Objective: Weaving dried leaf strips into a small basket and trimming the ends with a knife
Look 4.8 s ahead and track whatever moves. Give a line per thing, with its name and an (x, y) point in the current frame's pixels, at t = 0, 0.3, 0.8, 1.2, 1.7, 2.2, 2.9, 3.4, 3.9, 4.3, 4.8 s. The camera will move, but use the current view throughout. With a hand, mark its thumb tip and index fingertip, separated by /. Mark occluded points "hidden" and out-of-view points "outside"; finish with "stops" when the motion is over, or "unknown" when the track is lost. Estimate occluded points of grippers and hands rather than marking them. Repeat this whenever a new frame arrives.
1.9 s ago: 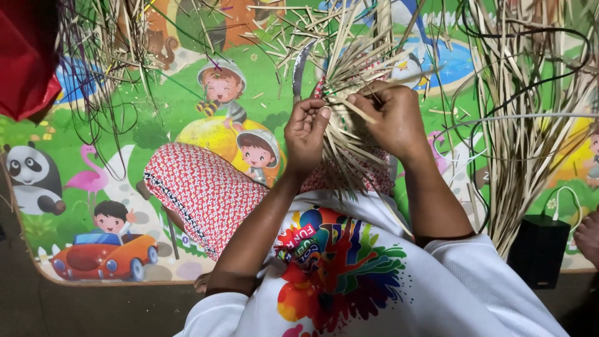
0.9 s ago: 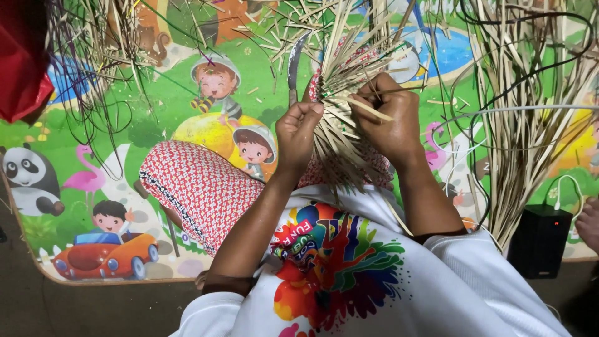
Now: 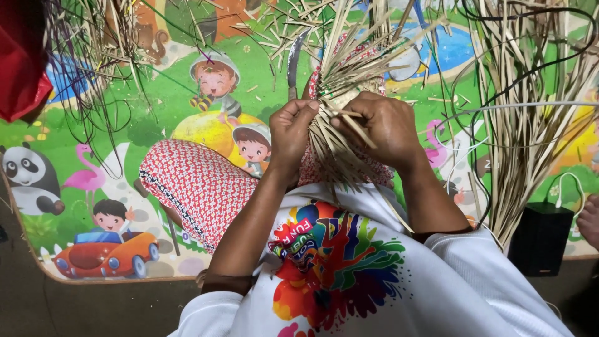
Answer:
left hand: (313, 105)/(319, 109) (313, 104)/(321, 105) (322, 112)/(319, 103) (315, 108)/(311, 97) (319, 108)/(318, 99) (321, 108)/(320, 98) (322, 107)/(320, 99) (320, 107)/(320, 98) (321, 105)/(319, 94) (312, 101)/(317, 100) (323, 107)/(320, 100)
right hand: (337, 122)/(348, 129) (341, 128)/(348, 132) (355, 111)/(355, 124) (380, 82)/(359, 92) (354, 123)/(366, 120) (341, 107)/(352, 121) (344, 94)/(344, 88) (336, 95)/(340, 94) (337, 100)/(348, 94) stops

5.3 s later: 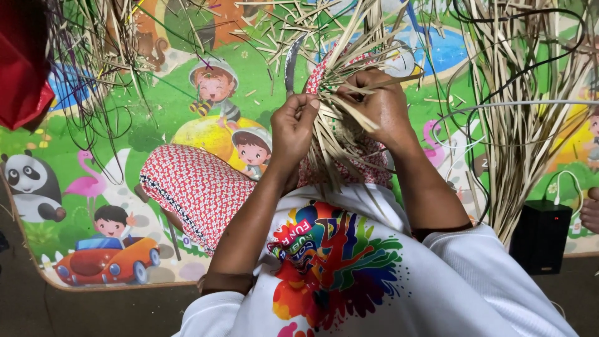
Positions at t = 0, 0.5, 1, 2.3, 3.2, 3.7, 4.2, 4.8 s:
left hand: (314, 103)/(319, 99) (312, 105)/(317, 99) (322, 106)/(320, 100) (308, 101)/(308, 99) (316, 109)/(314, 102) (323, 109)/(317, 103) (325, 110)/(317, 107) (315, 100)/(312, 103)
right hand: (337, 91)/(349, 96) (335, 97)/(349, 98) (336, 97)/(348, 96) (336, 96)/(345, 102) (333, 97)/(348, 99) (330, 100)/(345, 100) (336, 97)/(344, 97) (336, 110)/(342, 105)

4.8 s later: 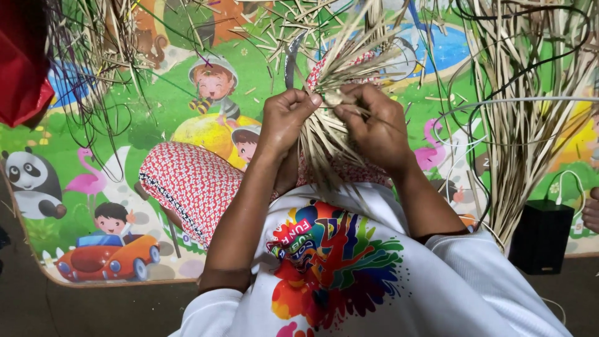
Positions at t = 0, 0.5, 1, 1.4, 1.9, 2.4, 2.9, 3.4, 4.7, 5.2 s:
left hand: (316, 99)/(312, 103) (315, 110)/(309, 106) (308, 105)/(308, 104) (309, 110)/(312, 106) (310, 110)/(312, 106) (315, 109)/(316, 105) stops
right hand: (337, 110)/(343, 105) (341, 110)/(350, 107) (375, 94)/(380, 109) (345, 97)/(365, 98) (345, 97)/(362, 89) (354, 91)/(365, 84) (351, 92)/(365, 92) (353, 90)/(364, 94) (344, 104)/(362, 104) (355, 102)/(371, 101)

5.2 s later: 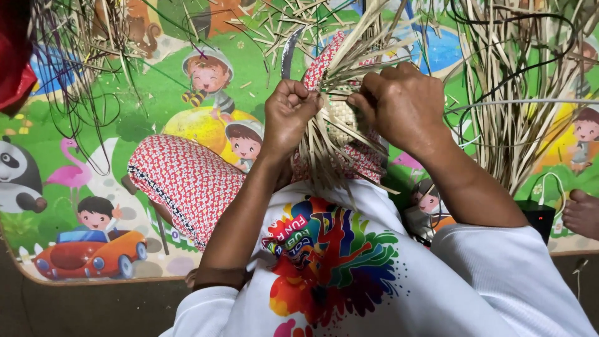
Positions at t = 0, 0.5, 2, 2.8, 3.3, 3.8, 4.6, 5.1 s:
small woven leaf basket with loose strip ends: (338, 115) (341, 116) (340, 117) (336, 117) (338, 120) (333, 123) (333, 128) (330, 128)
left hand: (317, 103)/(308, 96) (316, 103)/(306, 97) (315, 103)/(308, 92) (305, 101)/(312, 92) (321, 110)/(325, 108) (302, 107)/(319, 113) (322, 135)/(321, 126) (311, 119)/(307, 115)
right hand: (358, 95)/(374, 94) (346, 99)/(358, 98) (343, 106)/(359, 101) (337, 104)/(356, 100) (334, 104)/(351, 104) (332, 112)/(348, 108) (330, 121)/(344, 116) (331, 117)/(346, 116)

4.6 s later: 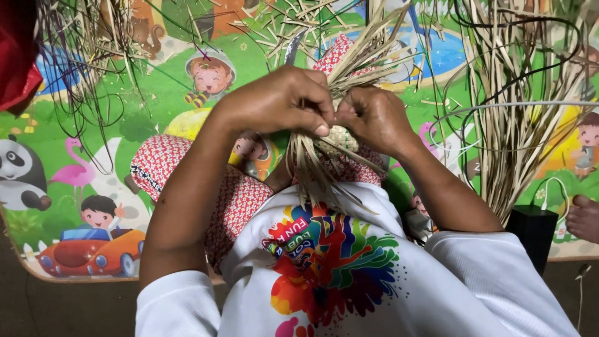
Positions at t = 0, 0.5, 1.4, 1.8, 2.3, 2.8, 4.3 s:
left hand: (324, 135)/(323, 127) (313, 120)/(310, 116) (298, 116)/(293, 120) (291, 119)/(285, 121) (294, 115)/(288, 119) (298, 117)/(294, 118) (302, 118)/(296, 117)
right hand: (332, 122)/(346, 118) (333, 118)/(348, 117) (330, 121)/(346, 119) (332, 120)/(338, 113) (334, 120)/(337, 112) (342, 114)/(338, 115) (329, 136)/(343, 118)

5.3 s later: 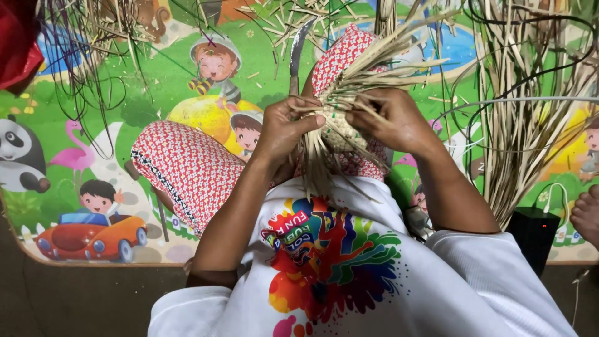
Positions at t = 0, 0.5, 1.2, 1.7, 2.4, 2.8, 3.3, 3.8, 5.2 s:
small woven leaf basket with loose strip ends: (340, 124) (345, 121) (344, 120) (345, 118) (342, 113) (341, 108) (345, 112) (345, 118) (343, 120)
left hand: (325, 122)/(316, 107) (323, 119)/(316, 102) (314, 118)/(312, 104) (316, 110)/(315, 109) (342, 117)/(324, 99) (328, 94)/(325, 99) (317, 98)/(329, 102) (320, 107)/(326, 110) (320, 107)/(329, 98)
right hand: (350, 122)/(362, 124) (404, 119)/(409, 121) (424, 124)/(434, 125) (413, 120)/(418, 129) (345, 143)/(352, 149) (338, 161)/(343, 141) (369, 105)/(383, 106) (360, 107)/(381, 112) (349, 109)/(361, 107)

